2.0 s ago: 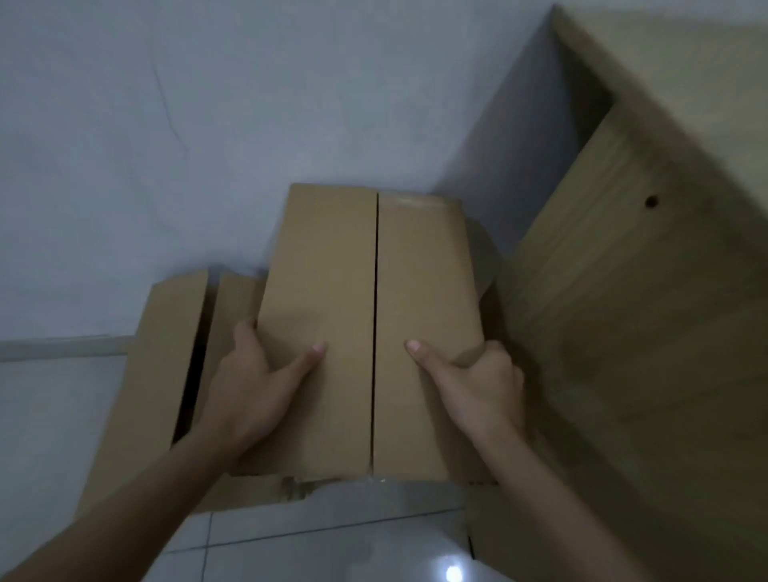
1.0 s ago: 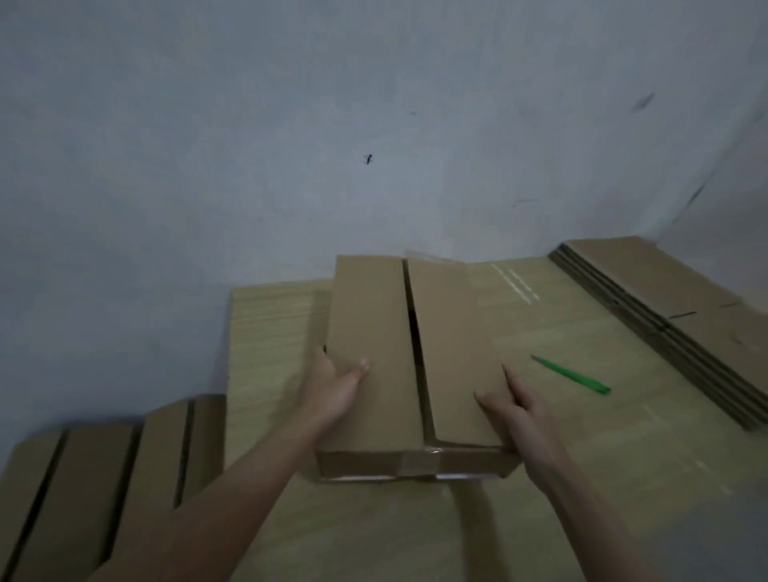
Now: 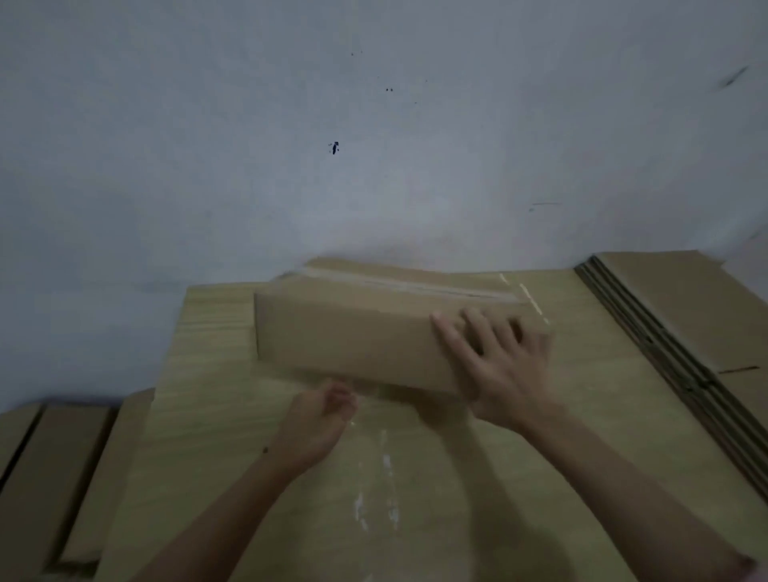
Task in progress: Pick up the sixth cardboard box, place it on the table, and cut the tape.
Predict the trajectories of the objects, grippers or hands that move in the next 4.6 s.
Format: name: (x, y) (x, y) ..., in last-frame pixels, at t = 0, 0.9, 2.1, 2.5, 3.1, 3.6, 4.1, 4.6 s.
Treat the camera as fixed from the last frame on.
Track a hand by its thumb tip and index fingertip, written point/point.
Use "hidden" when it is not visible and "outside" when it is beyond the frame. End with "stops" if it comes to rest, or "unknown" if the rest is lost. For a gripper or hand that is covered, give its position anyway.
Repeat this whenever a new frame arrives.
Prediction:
brown cardboard box: (396, 330) (404, 352) (442, 385) (439, 386) (446, 392) (459, 403) (445, 402) (433, 394)
green utility knife: (569, 417) (571, 374) (357, 332) (353, 334) (355, 337) (384, 354) (433, 381) (463, 403)
left hand: (358, 399)/(355, 396) (404, 429)/(425, 372) (327, 342)/(324, 332) (328, 341)/(325, 338) (328, 341)/(325, 339) (327, 341)/(326, 340) (319, 333)/(320, 332) (391, 355)/(379, 343)
right hand: (465, 378)/(449, 305) (573, 388)/(569, 376) (374, 336)/(341, 322) (365, 338)/(340, 315) (368, 343)/(342, 317) (397, 357)/(378, 345) (446, 384)/(425, 371) (477, 408)/(448, 376)

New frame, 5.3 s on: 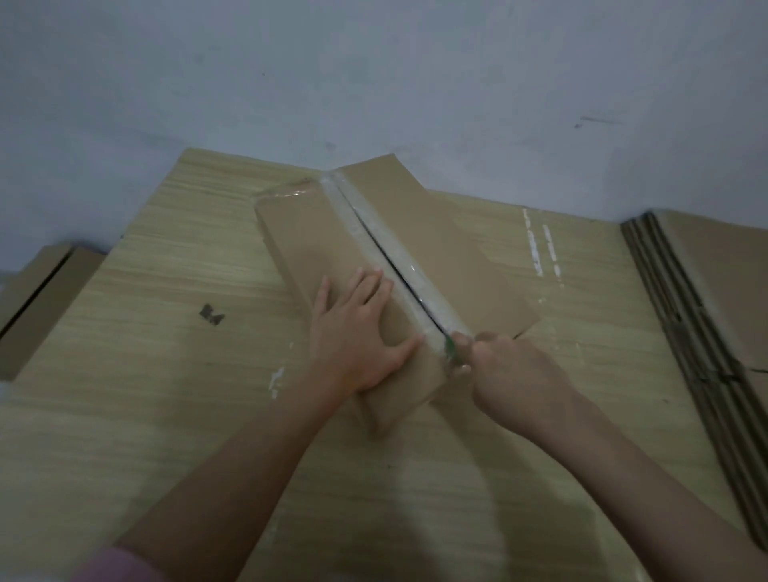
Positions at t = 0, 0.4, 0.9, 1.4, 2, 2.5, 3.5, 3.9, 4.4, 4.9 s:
brown cardboard box: (390, 282) (394, 282) (392, 254) (402, 253) stops
green utility knife: (451, 348) (494, 386) (475, 330) (487, 335) (482, 322) (488, 339) (485, 347) (470, 344) (462, 352) (479, 390)
left hand: (425, 332)/(391, 270) (423, 326)/(392, 272) (461, 345)/(445, 298) (462, 345)/(448, 290) (462, 342)/(445, 293) (473, 352)/(451, 295) (463, 340)/(452, 294) stops
right hand: (475, 350)/(451, 333) (508, 400)/(477, 336) (482, 387)/(477, 327) (487, 353)/(497, 321) (484, 348)/(470, 326) (501, 355)/(486, 318) (499, 363)/(486, 328) (470, 364)/(467, 329) (465, 368)/(464, 332) (467, 382)/(467, 352)

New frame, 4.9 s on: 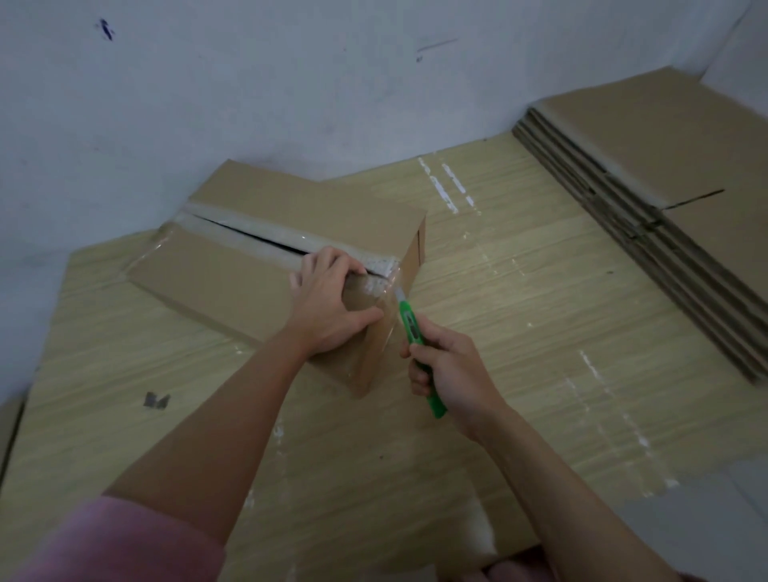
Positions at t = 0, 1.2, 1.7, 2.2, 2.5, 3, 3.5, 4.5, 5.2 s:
brown cardboard box: (288, 262) (281, 257) (275, 257) (300, 268) (278, 285) (316, 309) (263, 297) (262, 298) (263, 291)
green utility knife: (419, 350) (409, 306) (406, 278) (418, 282) (375, 320) (423, 220) (378, 303) (396, 324) (397, 316)
left hand: (385, 313)/(366, 271) (372, 316)/(358, 269) (368, 315)/(354, 271) (289, 366)/(308, 320) (235, 291)/(235, 324) (322, 344)/(277, 264) (311, 318)/(315, 314) (336, 349)/(341, 305) (335, 346)/(340, 284)
right hand: (408, 348)/(391, 321) (405, 304)/(390, 271) (410, 305)/(393, 288) (393, 287)/(408, 270) (342, 332)/(372, 326) (401, 230)/(418, 218) (342, 323)/(366, 287) (380, 317)/(374, 300) (389, 329)/(391, 328)

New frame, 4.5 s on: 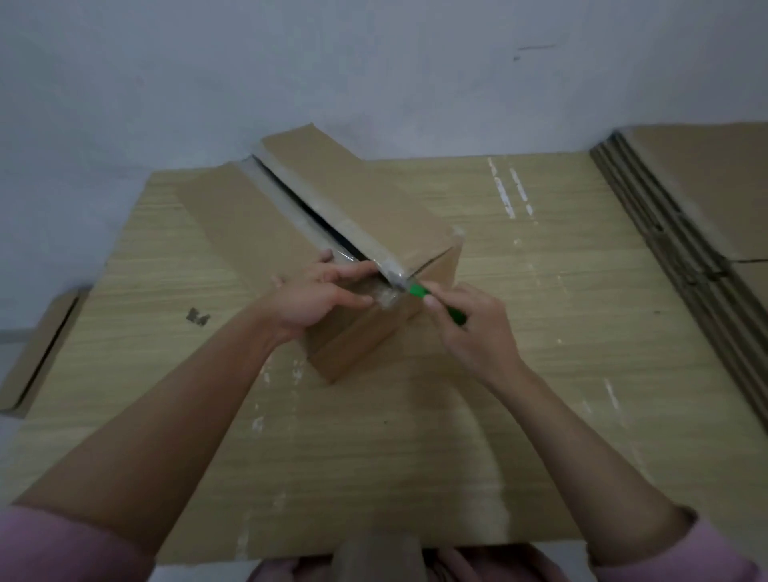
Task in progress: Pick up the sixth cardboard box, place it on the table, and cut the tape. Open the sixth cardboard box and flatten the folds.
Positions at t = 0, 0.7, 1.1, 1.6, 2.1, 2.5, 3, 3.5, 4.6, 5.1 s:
brown cardboard box: (324, 242) (323, 240) (324, 232) (318, 226) (322, 225) (322, 232) (327, 239) (307, 226) (157, 205) (215, 231)
green utility knife: (437, 302) (439, 296) (439, 278) (409, 284) (384, 297) (516, 331) (519, 351) stops
left hand: (378, 307)/(392, 269) (374, 308)/(393, 252) (389, 309)/(393, 257) (385, 304)/(387, 259) (381, 302)/(385, 259) (381, 306)/(384, 273) (386, 300)/(376, 265) (315, 267)/(288, 263) (248, 265)/(221, 149) (119, 107)/(71, 12)
right hand: (424, 291)/(421, 275) (427, 307)/(430, 306) (443, 273)/(449, 283) (417, 274)/(422, 304) (389, 286)/(397, 314) (509, 354)/(511, 337) (411, 293)/(393, 276) (411, 219)/(459, 162) (343, 169)/(314, 141) (413, 244)/(398, 263)

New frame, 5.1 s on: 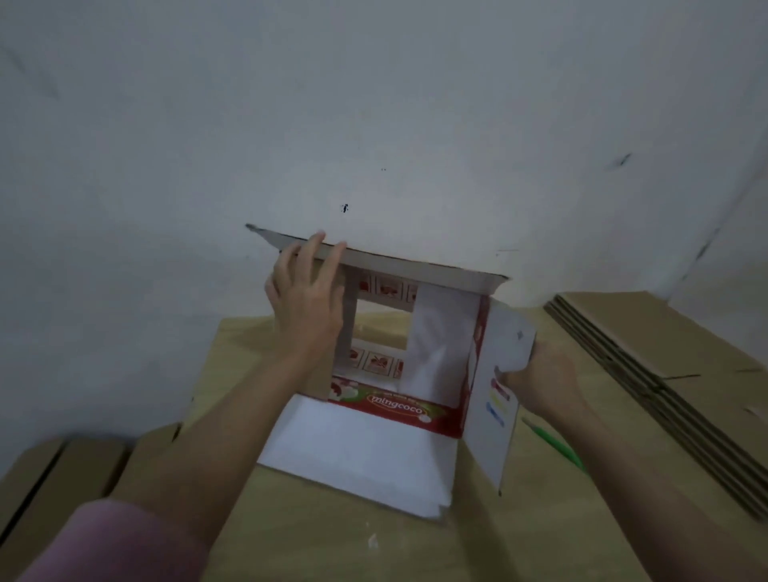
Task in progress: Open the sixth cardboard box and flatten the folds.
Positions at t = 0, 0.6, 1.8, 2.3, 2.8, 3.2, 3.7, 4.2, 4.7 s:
brown cardboard box: (390, 360) (390, 360) (366, 353) (386, 366) (338, 379) (337, 379) (376, 356) (374, 350) (392, 375)
left hand: (335, 287)/(336, 245) (367, 251)/(373, 250) (242, 276)/(235, 317) (364, 332)/(359, 318) (348, 304)/(325, 300) (373, 323)/(342, 288) (373, 287)/(378, 284) (368, 301)/(369, 305) (448, 344)/(451, 293)
right hand: (509, 366)/(519, 375) (439, 293)/(458, 233) (365, 380)/(372, 384) (448, 304)/(465, 290) (380, 320)/(396, 350) (382, 332)/(383, 366) (425, 326)/(440, 313) (390, 313)/(389, 301) (433, 357)/(458, 384)

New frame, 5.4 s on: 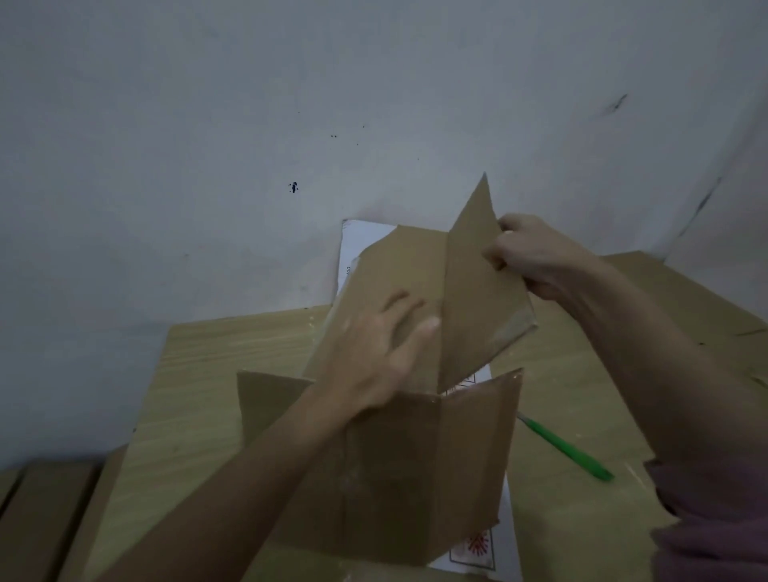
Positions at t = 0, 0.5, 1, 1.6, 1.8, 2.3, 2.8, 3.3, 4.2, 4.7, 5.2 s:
brown cardboard box: (390, 384) (379, 392) (339, 378) (347, 436) (350, 435) (350, 412) (353, 429) (358, 453) (355, 472) (361, 487) (466, 426)
left hand: (436, 317)/(417, 287) (399, 360)/(333, 316) (348, 320)/(302, 295) (327, 389)/(296, 363) (285, 374)/(232, 364) (297, 366)/(254, 349) (309, 377)/(281, 353) (336, 419)/(314, 382) (278, 461)/(234, 447) (275, 450)/(255, 443) (357, 377)/(350, 353)
right hand: (494, 260)/(479, 246) (480, 273)/(457, 268) (424, 285)/(414, 286) (412, 348)/(416, 324) (418, 358)/(429, 335) (345, 347)/(363, 316) (346, 368)/(363, 334) (356, 405)/(372, 370) (405, 435)/(442, 411) (417, 438)/(461, 432) (569, 385)/(584, 381)

